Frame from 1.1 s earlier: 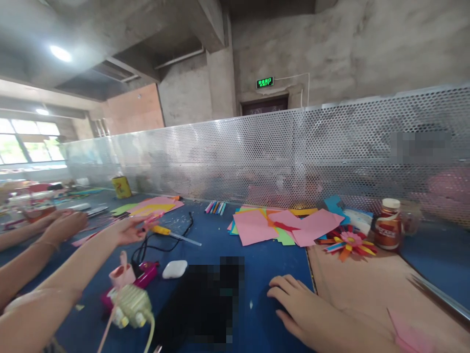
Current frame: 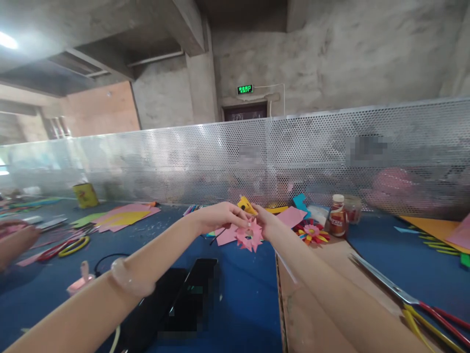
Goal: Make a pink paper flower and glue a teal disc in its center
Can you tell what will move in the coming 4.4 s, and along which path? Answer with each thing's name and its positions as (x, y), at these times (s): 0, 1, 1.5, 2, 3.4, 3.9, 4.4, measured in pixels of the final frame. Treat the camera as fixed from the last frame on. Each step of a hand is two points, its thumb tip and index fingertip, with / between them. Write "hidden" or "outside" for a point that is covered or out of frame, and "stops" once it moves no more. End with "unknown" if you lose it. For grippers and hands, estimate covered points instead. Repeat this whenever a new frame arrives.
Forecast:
pink paper flower ring: (249, 236) (238, 188) (233, 186) (235, 185) (236, 187) (236, 185) (235, 183)
yellow hot glue gun: (248, 206) (291, 167) (282, 176) (277, 187) (278, 190) (277, 194) (265, 203)
left hand: (249, 226)/(247, 224) (233, 184)/(232, 182) (227, 181)/(225, 179) (228, 181)/(227, 179) stops
right hand: (250, 200)/(244, 209) (289, 181)/(280, 179) (276, 195)/(273, 197) (267, 199)/(267, 203) (269, 201)/(267, 200) (270, 205)/(275, 209) (271, 209)/(275, 212)

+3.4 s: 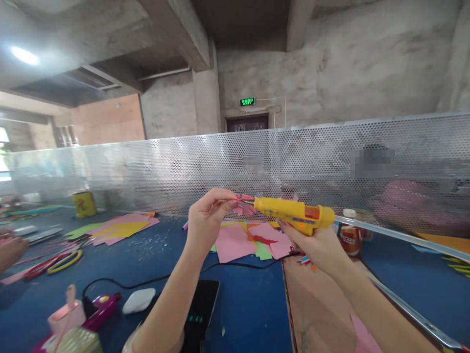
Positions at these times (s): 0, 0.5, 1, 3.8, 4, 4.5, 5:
pink paper flower ring: (244, 205) (244, 202) (243, 200) (211, 189) (236, 199) (245, 203) (245, 202)
yellow hot glue gun: (295, 213) (293, 217) (280, 228) (135, 255) stops
left hand: (235, 201)/(238, 199) (236, 199)/(238, 197) (236, 197)/(237, 195) (202, 185)/(201, 181) (227, 194)/(227, 190) (236, 196)/(236, 194) (239, 198)/(238, 193)
right hand: (280, 221)/(277, 218) (281, 225)/(286, 229) (283, 231)/(287, 234) unknown

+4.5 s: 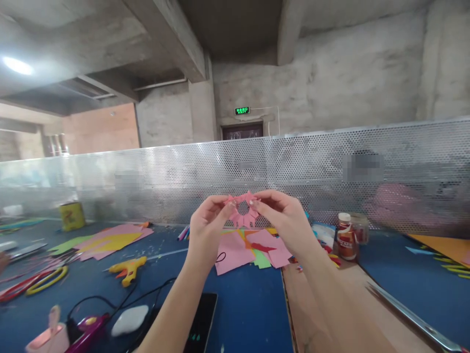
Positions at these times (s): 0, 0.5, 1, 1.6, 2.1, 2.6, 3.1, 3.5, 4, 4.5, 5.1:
right hand: (253, 202)/(249, 199) (252, 200)/(253, 198) (251, 202)/(250, 201) (248, 205)/(248, 205) (246, 206)/(246, 206) (244, 203)/(241, 198) (246, 205)/(240, 207) (247, 204)/(241, 206) (247, 206)/(242, 209) stops

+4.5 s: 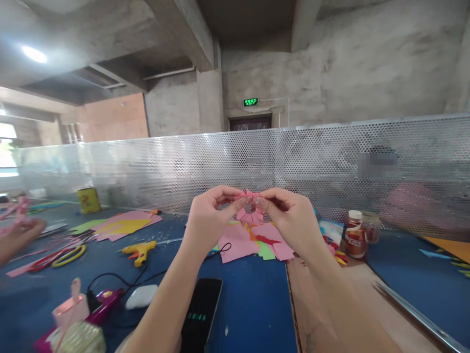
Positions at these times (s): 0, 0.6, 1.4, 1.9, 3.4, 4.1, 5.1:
pink paper flower ring: (250, 208) (251, 208) (260, 210) (316, 267) outside (337, 352) (337, 352)
left hand: (248, 199)/(246, 196) (248, 200)/(247, 196) (244, 190)/(253, 200) (296, 247)/(297, 252) outside/(327, 323) (324, 339)/(315, 308) (323, 336)/(313, 307)
right hand: (257, 200)/(252, 202) (257, 200)/(254, 203) (267, 198)/(269, 201) (316, 251)/(319, 261) (345, 348)/outside (337, 352)/outside (338, 342)/outside

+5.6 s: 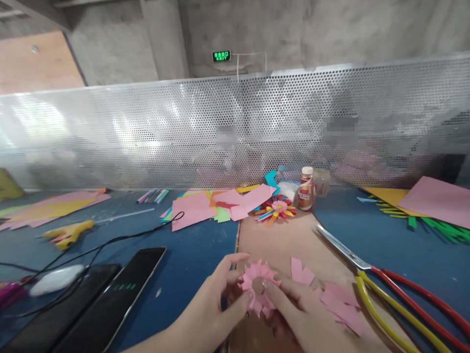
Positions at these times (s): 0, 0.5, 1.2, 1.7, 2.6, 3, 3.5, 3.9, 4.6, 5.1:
pink paper flower ring: (259, 287) (257, 281) (256, 282) (253, 277) (256, 281) (259, 276) (259, 283) (256, 289) stops
left hand: (252, 291)/(251, 260) (248, 286)/(247, 257) (253, 289)/(255, 295) (253, 286)/(255, 299) (256, 290)/(251, 308) (240, 280)/(244, 267) (236, 276)/(245, 282) (240, 280)/(248, 281) (241, 275)/(247, 283) (241, 278)/(248, 289)
right hand: (261, 278)/(264, 311) (256, 295)/(254, 307) (257, 300)/(258, 314) (262, 307)/(255, 311) (258, 298)/(259, 317) (258, 293)/(270, 317) (262, 299)/(278, 329) (265, 309)/(263, 329) (265, 310)/(260, 329) (265, 303)/(270, 329)

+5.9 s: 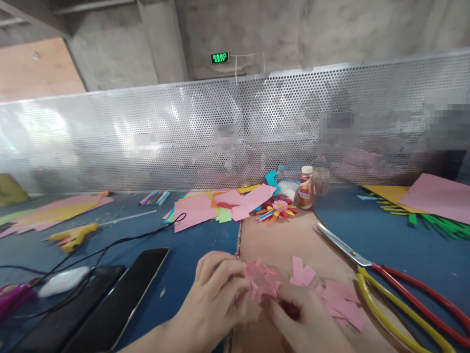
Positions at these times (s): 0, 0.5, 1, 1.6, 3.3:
left hand: (244, 280)/(250, 291) (243, 280)/(251, 291) (233, 277)/(246, 282) (235, 282)/(245, 288) (259, 282)/(262, 277)
right hand: (267, 293)/(287, 318) (265, 289)/(281, 319) (268, 290)/(284, 317) (266, 289)/(283, 318) (266, 294)/(273, 324)

